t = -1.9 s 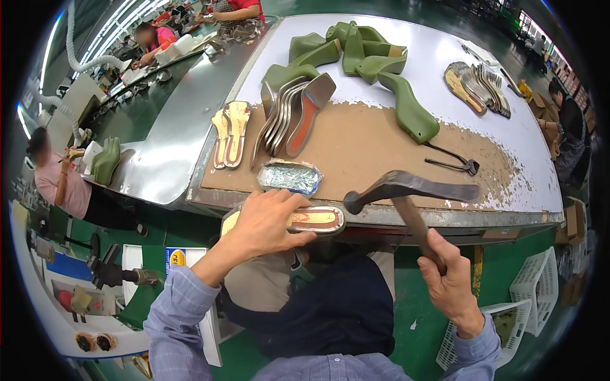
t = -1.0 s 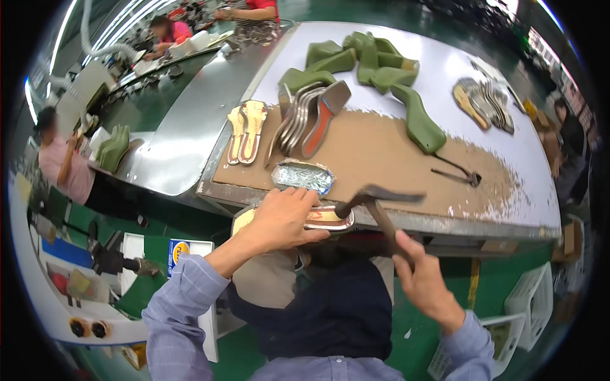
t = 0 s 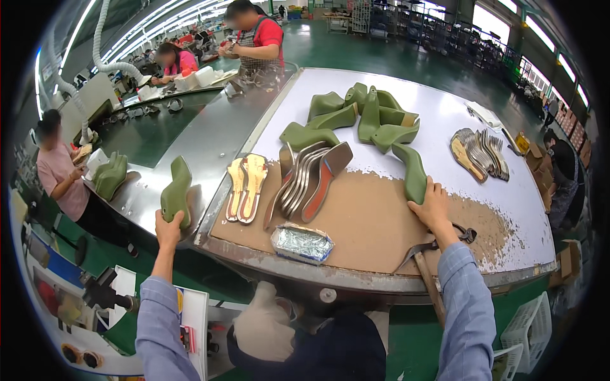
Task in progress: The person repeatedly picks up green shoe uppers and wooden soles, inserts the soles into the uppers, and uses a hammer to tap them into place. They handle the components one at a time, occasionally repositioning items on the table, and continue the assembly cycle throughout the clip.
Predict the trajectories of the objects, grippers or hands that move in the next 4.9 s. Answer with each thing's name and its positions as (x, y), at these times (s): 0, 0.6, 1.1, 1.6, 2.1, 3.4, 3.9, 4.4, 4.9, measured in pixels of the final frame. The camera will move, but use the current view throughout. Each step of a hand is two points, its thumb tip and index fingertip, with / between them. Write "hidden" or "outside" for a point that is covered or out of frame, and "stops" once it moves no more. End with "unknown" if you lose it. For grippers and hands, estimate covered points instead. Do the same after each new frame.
green shoe last with insole attached: (176, 193) (206, 190) stops
green shoe last: (413, 173) (422, 175) (458, 180) stops
green shoe last: (393, 136) (393, 136) (396, 135) (414, 149) (411, 189) (287, 293) (292, 272) (293, 273) (290, 289)
silver-edged insole, red and yellow: (325, 179) (331, 171) (263, 216) (296, 236) (330, 229) (285, 289) (288, 285) stops
left hand: (177, 213)/(167, 205) (318, 192)/(305, 189) (283, 244)/(277, 226) (306, 246)/(301, 231) (339, 230)/(331, 224) (266, 249)/(265, 231) (310, 236)/(309, 230) (314, 236)/(316, 229) (329, 283)/(328, 279)
right hand: (410, 203)/(431, 178) (427, 207)/(441, 180) (369, 137)/(381, 128) (399, 174)/(404, 161) (436, 192)/(420, 189) (324, 301)/(315, 286) (324, 301)/(318, 285) (324, 301)/(318, 284) (419, 288)/(425, 266)

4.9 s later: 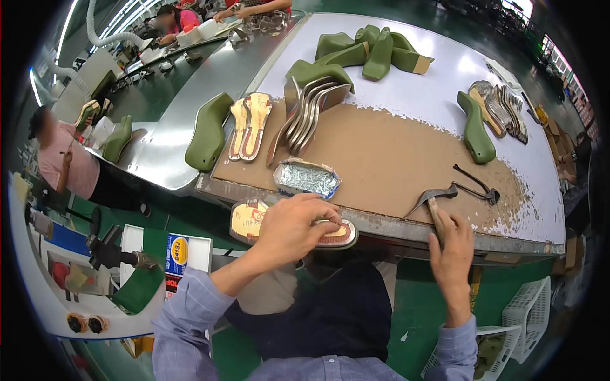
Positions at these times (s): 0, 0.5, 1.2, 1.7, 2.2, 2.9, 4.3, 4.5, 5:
hammer with wooden handle: (436, 213) (431, 227) (431, 228) (469, 223) (575, 227) (448, 218) (544, 316) (391, 184) (438, 204)
green shoe last with insole attached: (208, 133) (208, 133) (208, 133) (208, 133) (208, 133) (211, 121) (267, 134) (255, 151) (263, 143)
left hand: (333, 224)/(332, 219) (335, 229)/(331, 223) (316, 251)/(321, 215) (315, 251)/(322, 219) (318, 249)/(320, 221) (244, 148)/(214, 124) (232, 118)/(251, 106) (224, 125)/(247, 110) (246, 125)/(252, 114)
right hand: (431, 239)/(438, 215) (435, 268)/(441, 241) (429, 281)/(443, 248) (457, 289)/(479, 251) (496, 281)/(526, 235) (445, 252)/(453, 227) (436, 285)/(459, 248) (383, 247)/(404, 226) (402, 253)/(436, 230)

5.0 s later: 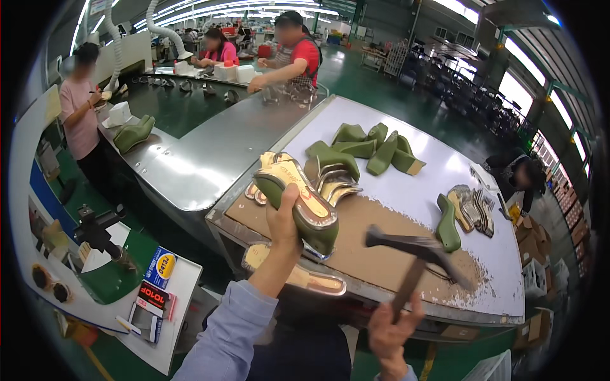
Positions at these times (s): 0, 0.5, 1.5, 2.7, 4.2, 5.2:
hammer with wooden handle: (413, 271) (381, 232) (394, 265) stops
green shoe last with insole attached: (298, 205) (283, 196) (203, 171) (190, 149) (217, 113) (217, 113)
green shoe last: (297, 274) (297, 274) (294, 270) (204, 158) (192, 150) (192, 150)
green shoe last: (383, 154) (383, 154) (383, 154) (383, 154) (382, 159) (386, 202)
green shoe last with tan tip: (407, 163) (407, 163) (407, 163) (407, 163) (408, 157) (403, 199)
green shoe last: (404, 146) (404, 146) (404, 146) (404, 146) (410, 141) (417, 188)
silver-edged insole, red and yellow: (295, 277) (295, 277) (288, 261) (209, 169) hidden hidden
left hand: (292, 187)/(290, 178) (301, 195)/(276, 176) (214, 207)/(206, 193) (191, 169)/(175, 163) (395, 150)/(381, 132) (387, 171)/(382, 162)
right hand: (382, 304)/(409, 289) (386, 273)/(393, 246) (321, 296)/(326, 263) (366, 283)/(373, 272) (418, 160)/(422, 157) (424, 197)/(433, 192)

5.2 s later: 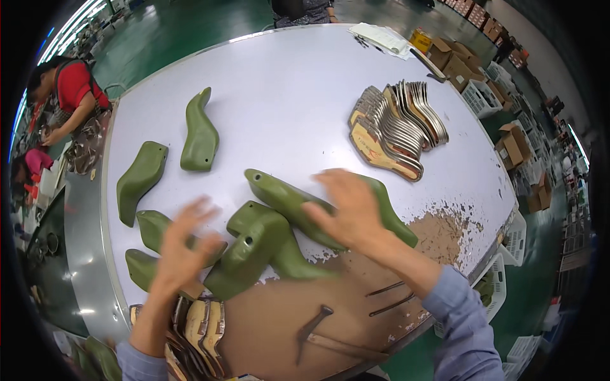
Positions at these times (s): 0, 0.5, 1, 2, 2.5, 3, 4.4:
green shoe last: (386, 211) (386, 211) (403, 221) (434, 239) outside outside outside
green shoe last with tan tip: (162, 231) (202, 233) stops
green shoe last: (140, 178) (155, 172) (171, 195) (181, 241) stops
green shoe last: (198, 135) (198, 135) (205, 140) (228, 223) stops
green shoe last: (291, 202) (333, 238) stops
silver-edged yellow insole: (157, 343) (157, 343) (157, 343) (157, 343) (161, 343) (139, 361) outside
left hand: (219, 234)/(204, 203) (142, 208)/(132, 176) (153, 231)/(146, 199) outside (180, 361)/(162, 354) (161, 379)/(145, 370) outside
right hand: (313, 204)/(324, 175) (346, 209)/(357, 180) (198, 150)/(208, 113) (432, 214)/(445, 190) outside outside outside

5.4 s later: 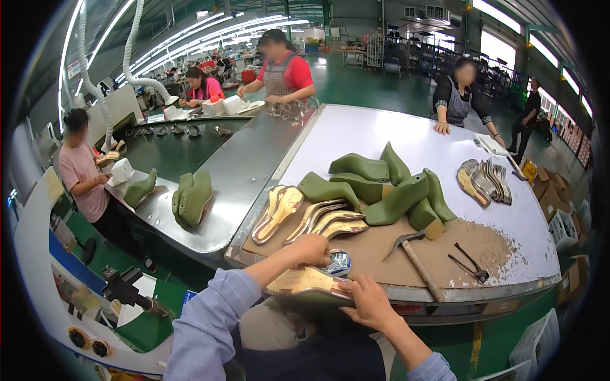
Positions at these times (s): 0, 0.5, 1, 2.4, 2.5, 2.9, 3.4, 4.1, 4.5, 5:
hammer with wooden handle: (417, 264) (417, 264) (411, 255) (428, 279) (436, 277) (438, 264) (490, 219) (419, 269) (420, 256) (387, 280)
silver-edged yellow insole: (307, 283) (312, 282) (319, 286) (322, 286) (321, 287) stops
left hand: (328, 262)/(323, 258) (340, 249)/(336, 248) (350, 283)/(350, 281) (335, 301)/(340, 275) (337, 303)/(338, 278) (337, 303)/(338, 279) (339, 304)/(335, 281) (345, 307)/(345, 283) stops
right hand: (343, 307)/(342, 283) (344, 308)/(343, 282) (418, 278)/(421, 261) (432, 328)/(441, 301) (433, 328)/(443, 302) (440, 316)/(449, 289) (462, 291)/(483, 254) (432, 296)/(431, 277) (436, 291)/(440, 271) (419, 314)/(415, 292)

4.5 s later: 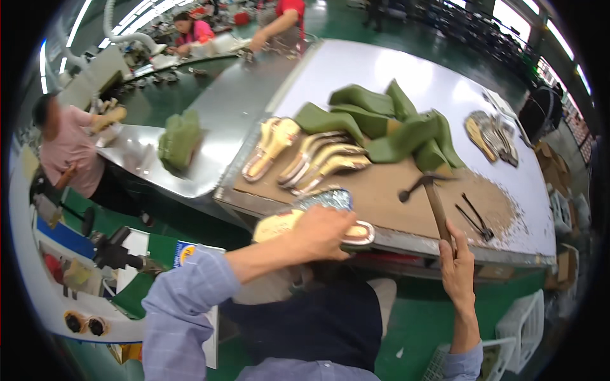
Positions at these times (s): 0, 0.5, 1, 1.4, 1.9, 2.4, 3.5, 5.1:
hammer with wooden handle: (436, 203) (404, 228) (416, 217) (416, 212) stops
green shoe last: (313, 235) (317, 238) (318, 236) (278, 130) (196, 147) stops
green shoe last: (327, 121) (327, 121) (327, 121) (327, 121) (327, 121) (334, 124) (432, 235) (324, 241)
silver-edged yellow insole: (312, 229) (316, 231) (317, 229) (256, 192) (204, 158) stops
silver-edged yellow insole: (333, 168) (333, 168) (333, 168) (333, 168) (333, 168) (333, 168) (342, 160) (323, 211)
left hand: (344, 253)/(348, 223) (348, 257)/(345, 226) (347, 254)/(350, 226) (285, 140)/(263, 113) (191, 168)/(180, 165) (317, 134)/(326, 112) (351, 168)/(350, 156) (275, 182)/(279, 171)
right hand: (446, 246)/(452, 224) (429, 271)/(428, 245) (432, 243)/(429, 227) (432, 243)/(430, 226) (426, 202)/(436, 185) (399, 229)/(406, 212) (400, 288)/(407, 259) (363, 259)/(377, 231)

